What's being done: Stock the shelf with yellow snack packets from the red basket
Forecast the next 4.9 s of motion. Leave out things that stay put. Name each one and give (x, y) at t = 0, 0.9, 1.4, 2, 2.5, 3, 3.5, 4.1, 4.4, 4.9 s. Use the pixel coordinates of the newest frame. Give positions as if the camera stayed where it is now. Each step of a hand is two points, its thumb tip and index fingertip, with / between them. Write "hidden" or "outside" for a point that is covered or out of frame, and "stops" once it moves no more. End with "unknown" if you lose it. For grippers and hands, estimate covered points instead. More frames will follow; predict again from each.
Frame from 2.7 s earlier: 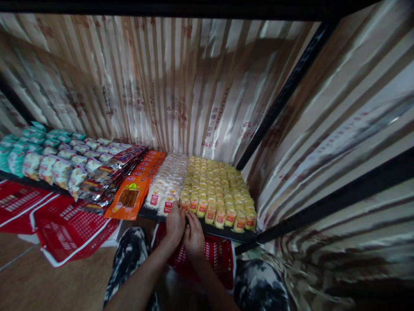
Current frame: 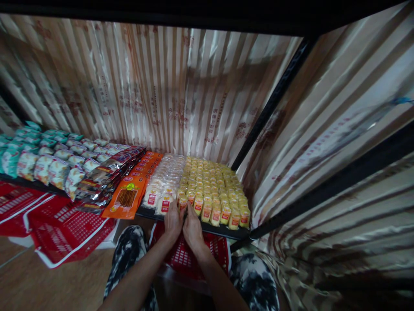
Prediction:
left hand: (182, 209)/(179, 201) (186, 209)/(186, 206) (186, 207)/(186, 206) (188, 209)/(186, 206) (186, 224)/(190, 220) (185, 235)/(191, 229) (182, 241)/(189, 238) (155, 263)/(161, 269) (140, 290)/(148, 298) (138, 302)/(146, 310)
right hand: (188, 216)/(186, 202) (193, 224)/(190, 207) (195, 225)/(193, 208) (197, 232)/(194, 216) (196, 241)/(192, 225) (199, 246)/(195, 230) (200, 257)/(198, 243) (173, 290)/(174, 271) (162, 310)/(167, 290) (192, 273)/(198, 257)

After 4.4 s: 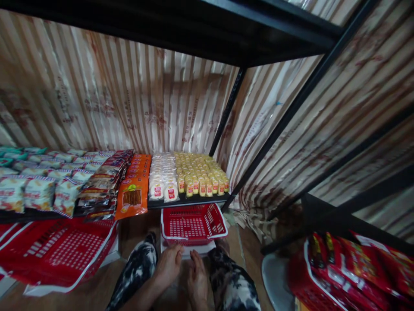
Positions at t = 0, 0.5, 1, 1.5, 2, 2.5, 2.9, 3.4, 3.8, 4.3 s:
left hand: (178, 253)/(184, 256) (179, 261)/(186, 264) (183, 230)/(190, 231) (211, 202)/(215, 195) (221, 181)/(218, 173) (217, 169)/(214, 166) (218, 161)/(214, 158) (217, 162)/(213, 160) (215, 159)/(211, 157) (212, 159)/(208, 156)
right hand: (193, 264)/(190, 252) (209, 226)/(208, 217) (220, 197)/(220, 190) (217, 173)/(219, 167) (214, 173)/(215, 168) (216, 172)/(216, 166) (215, 173)/(215, 168) stops

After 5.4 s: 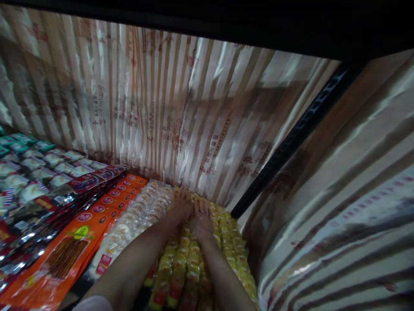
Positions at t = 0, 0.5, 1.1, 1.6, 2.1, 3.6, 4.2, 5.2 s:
left hand: (191, 202)/(191, 193) (191, 204)/(190, 196) (186, 203)/(187, 197) (179, 226)/(180, 214) (170, 288)/(179, 265) outside/(155, 308) outside/(153, 299) outside/(163, 295)
right hand: (194, 212)/(196, 200) (193, 210)/(195, 201) (190, 205)/(192, 197) (184, 226)/(188, 215) (191, 268)/(196, 245) outside/(155, 303) outside/(158, 305) outside

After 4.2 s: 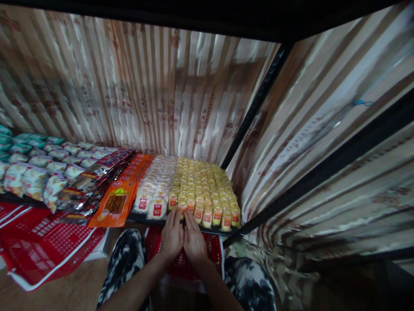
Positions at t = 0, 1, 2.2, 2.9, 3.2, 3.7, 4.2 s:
left hand: (178, 226)/(181, 210) (185, 220)/(186, 208) (188, 218)/(187, 217) (189, 218)/(189, 214) (189, 216)/(188, 213) (184, 220)/(186, 216) (168, 256)/(176, 247)
right hand: (186, 227)/(184, 213) (191, 234)/(188, 218) (206, 234)/(206, 219) (203, 234)/(198, 215) (201, 232)/(198, 213) (199, 237)/(195, 221) (172, 264)/(174, 246)

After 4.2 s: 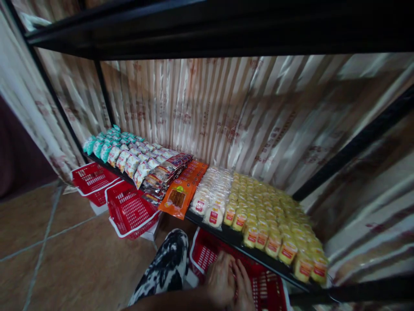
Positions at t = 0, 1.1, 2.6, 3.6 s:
left hand: (229, 271)/(237, 267) (179, 200)/(179, 190) stops
right hand: (228, 282)/(230, 265) (182, 230)/(185, 224) (185, 225)/(186, 221) (186, 230)/(187, 227)

